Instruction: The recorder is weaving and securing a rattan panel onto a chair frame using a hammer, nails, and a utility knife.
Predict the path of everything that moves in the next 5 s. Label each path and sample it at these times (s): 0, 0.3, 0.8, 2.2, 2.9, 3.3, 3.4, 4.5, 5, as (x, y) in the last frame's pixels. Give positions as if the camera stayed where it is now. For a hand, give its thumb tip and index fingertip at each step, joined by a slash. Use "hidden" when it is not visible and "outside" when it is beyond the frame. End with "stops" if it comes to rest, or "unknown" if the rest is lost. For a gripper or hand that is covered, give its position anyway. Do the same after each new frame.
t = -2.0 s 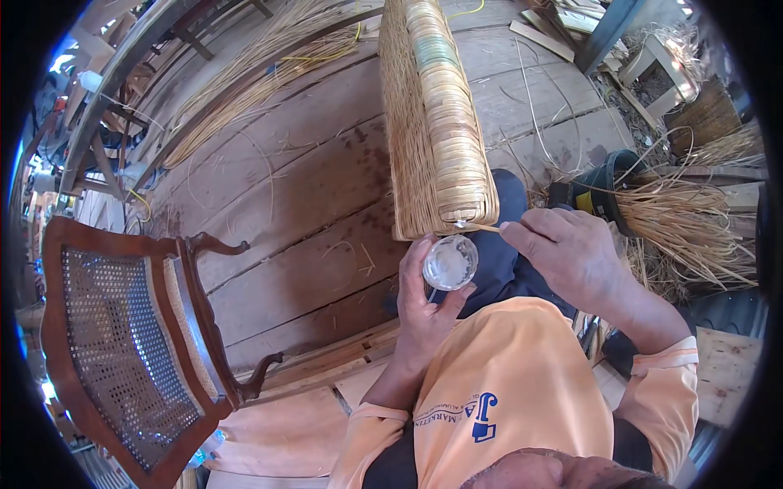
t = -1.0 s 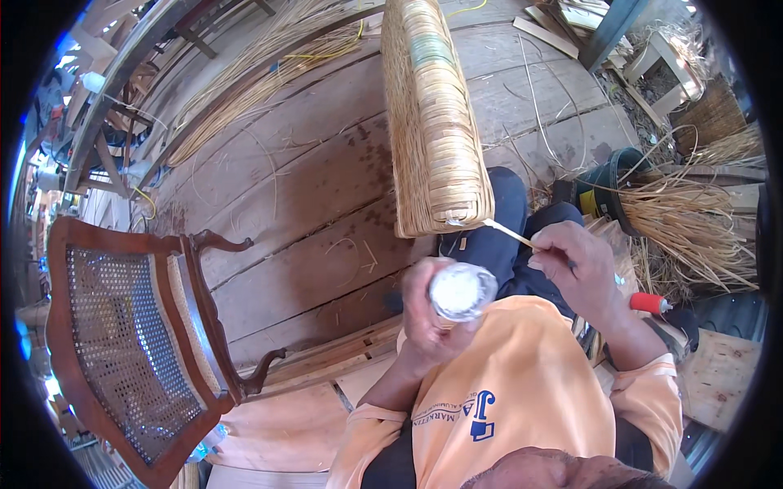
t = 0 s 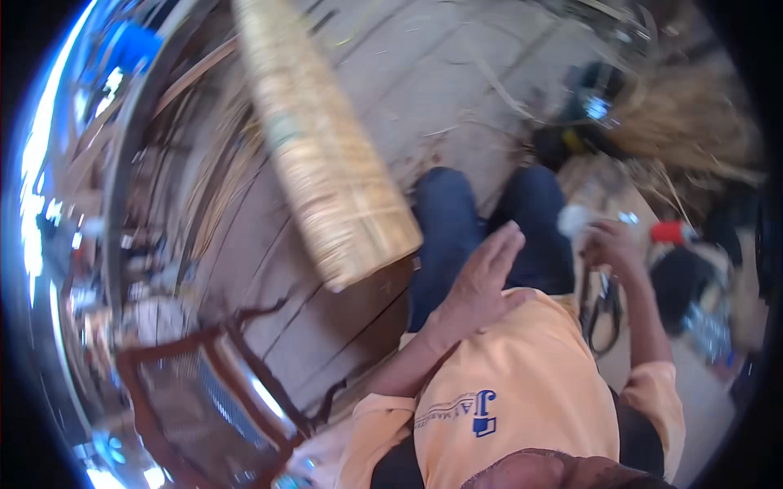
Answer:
small clear cup of white glue: (574, 221) (614, 198) stops
woven rattan panel: (324, 147) (324, 147) (326, 170) (295, 176) (296, 153) (307, 179) (293, 198) (300, 199) (300, 201)
dark-handled hammer: hidden hidden (589, 272) (589, 272) (589, 272) (589, 272) (596, 265) (388, 329) (387, 324)
left hand: (525, 292)/(519, 237) (349, 316)/(308, 291) (341, 298)/(308, 247) (323, 283)/(287, 289) (316, 287)/(282, 287) (316, 300)/(291, 292) (289, 327)/(264, 314) (312, 297)/(256, 281) (314, 297)/(254, 280)
right hand: (589, 229)/(582, 231) (623, 204)/(620, 206) (639, 175)/(647, 175) (522, 207)/(518, 197) (596, 232)/(597, 225) (588, 286)/(594, 277) (593, 271)/(595, 263) (379, 323)/(396, 331) (381, 314)/(396, 329)

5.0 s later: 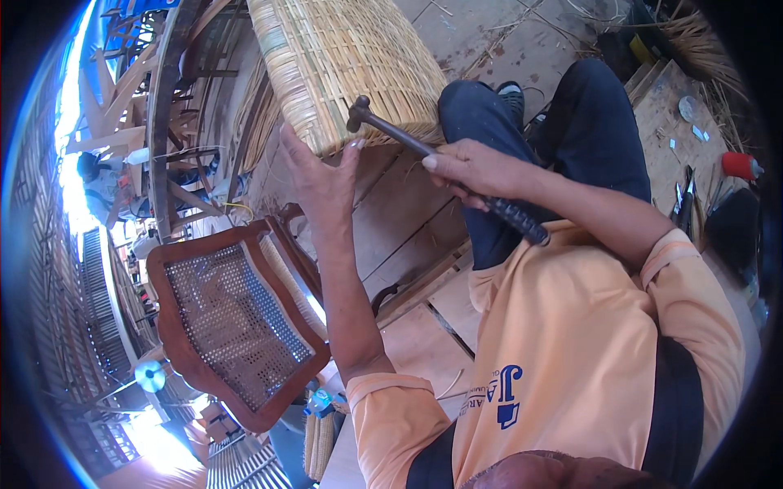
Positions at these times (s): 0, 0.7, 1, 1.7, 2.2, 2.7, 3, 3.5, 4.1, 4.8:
woven rattan panel: (349, 64) (347, 80) (349, 84) (350, 86) (348, 74) (348, 77) (349, 76) (349, 69) (338, 45) (345, 37)
dark-handled hammer: (434, 159) (443, 142) (438, 154) (445, 173) (441, 138) (434, 135) (434, 154) (430, 157) (638, 130) (642, 178)
left hand: (356, 147)/(288, 126) (348, 115)/(271, 107) (345, 115)/(268, 107) (347, 115)/(269, 107) (333, 104)/(274, 110) (341, 114)/(266, 108) (339, 117)/(269, 108) (337, 114)/(272, 107) (333, 134)/(282, 125) (329, 139)/(281, 139)
right hand: (430, 161)/(448, 186) (447, 150)/(466, 173) (438, 157)/(461, 179) (444, 169)/(470, 188) (433, 149)/(440, 155) (426, 149)/(434, 157) (422, 164)/(432, 165) (421, 158)/(433, 158) (635, 124)/(637, 133) (644, 208)/(649, 204)

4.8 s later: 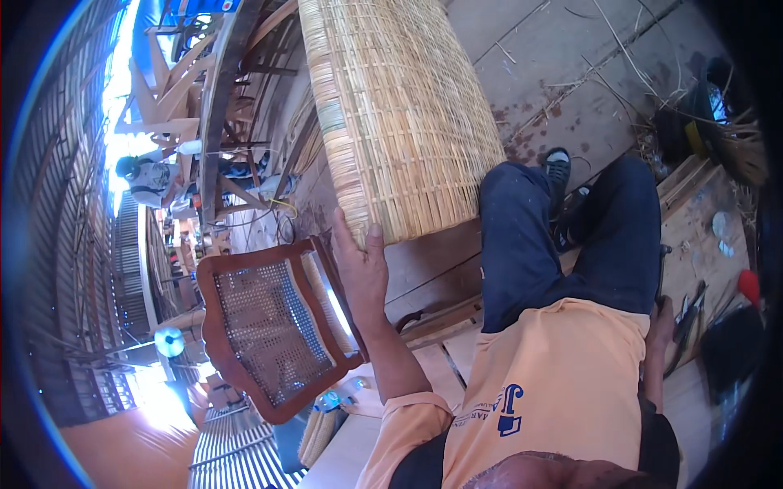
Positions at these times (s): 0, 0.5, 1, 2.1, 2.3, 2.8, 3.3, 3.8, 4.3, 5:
woven rattan panel: (404, 116) (389, 104) (402, 87) (404, 125) (397, 128) (395, 130) (396, 132) (393, 138) (399, 136) (417, 90)
small steel-bladed knife: hidden hidden hidden hidden (564, 192) (438, 211) (420, 201) (427, 205) (623, 202) (686, 307)
left hand: (379, 227)/(335, 211) (400, 225)/(341, 230) (402, 220)/(383, 220) (393, 235)/(382, 226) (400, 227)/(374, 227) (403, 229)/(373, 229) (407, 228)/(375, 230) (402, 232)/(372, 234) (399, 251)/(386, 236) (404, 228)/(379, 225)
right hand: (654, 302)/(661, 297) (656, 296)/(661, 292) (688, 264)/(690, 260) (685, 274)/(693, 259) (573, 208)/(568, 190) (452, 222)/(467, 217) (446, 216)/(458, 212) (445, 214)/(452, 204) (629, 211)/(626, 209) (703, 285)/(705, 283)

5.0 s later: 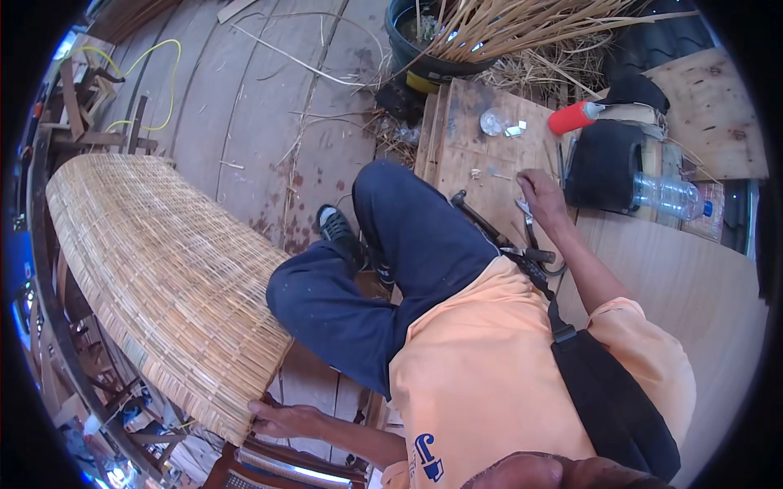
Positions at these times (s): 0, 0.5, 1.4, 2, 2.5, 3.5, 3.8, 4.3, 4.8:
small clear cup of white glue: (494, 121) (487, 113) (316, 359) (332, 371) (326, 369) (328, 367) (324, 367) (319, 368) (318, 370)
woven rattan panel: (171, 287) (170, 295) (182, 312) stops
left hand: (248, 405)/(239, 410) (266, 434)/(249, 419) (275, 417)/(244, 428) (370, 361)/(309, 363) (355, 356)/(307, 359) (350, 356)/(316, 357) (346, 358)/(307, 357) stops
right hand: (521, 180)/(522, 176) (481, 129)/(484, 102) (341, 370)/(305, 332) (354, 380)/(324, 340) (366, 344)/(354, 337) (370, 338)/(361, 334) (364, 348)/(351, 342) (370, 358)/(365, 351) (369, 355)/(359, 353)

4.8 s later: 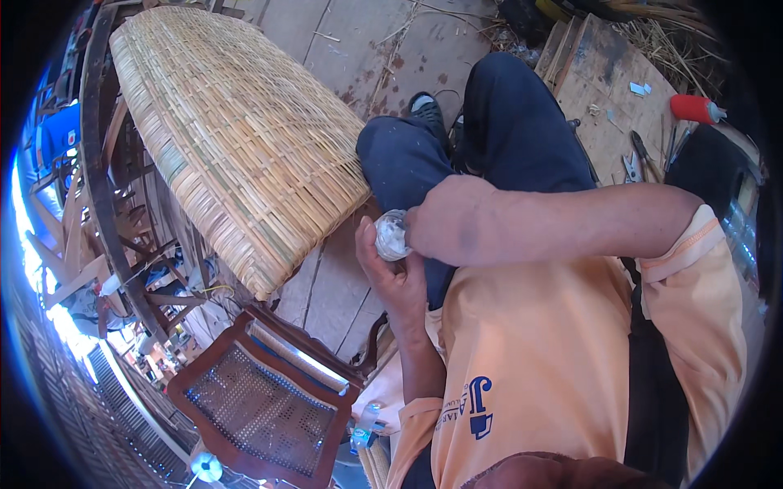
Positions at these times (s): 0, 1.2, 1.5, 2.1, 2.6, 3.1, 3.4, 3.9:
small clear cup of white glue: (393, 235) (379, 250) (376, 252) (376, 247) (394, 258) (407, 306) (444, 330) (431, 331)
thin wooden glue stick: hidden (370, 247) (377, 250) (388, 255) (398, 259) (376, 313) (363, 344) (339, 254)
left hand: (414, 243)/(370, 225) (408, 256)/(357, 242) (406, 255)/(355, 242) (407, 251)/(358, 244) (414, 265)/(369, 257) (423, 304)/(401, 309) (454, 328)/(437, 334) (360, 340)/(348, 333)
right hand: (446, 243)/(433, 239) (417, 260)/(410, 249) (425, 266)/(417, 257) (414, 258)/(405, 246) (416, 251)/(398, 248) (390, 300)/(381, 296) (379, 326)/(368, 326) (371, 239)/(359, 236)

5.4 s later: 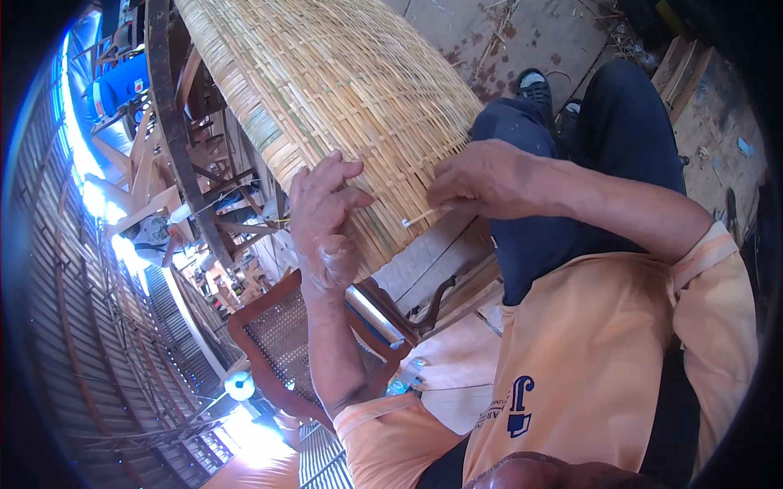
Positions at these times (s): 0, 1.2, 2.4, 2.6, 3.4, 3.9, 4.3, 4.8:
small clear cup of white glue: (497, 314) (497, 314) (497, 314) (497, 314) (466, 302) (468, 294) (464, 295) (458, 282)
thin wooden glue stick: (422, 216) (434, 228) (540, 111) (562, 103) (474, 297) stops
woven rattan panel: (343, 110) (343, 106) (364, 184) stops
left hand: (341, 244)/(363, 200) (431, 270)/(396, 212) (375, 292)/(360, 281) (465, 330)/(448, 316) (480, 310)/(446, 291) (482, 304)/(452, 283) (478, 305)/(448, 284) (476, 287)/(445, 280)
right hand: (451, 206)/(446, 203) (480, 226)/(466, 220) (557, 133)/(552, 131) (573, 122)/(565, 118) (506, 294)/(493, 286) (495, 303)/(493, 293) (496, 301)/(490, 293) (504, 283)/(491, 280)

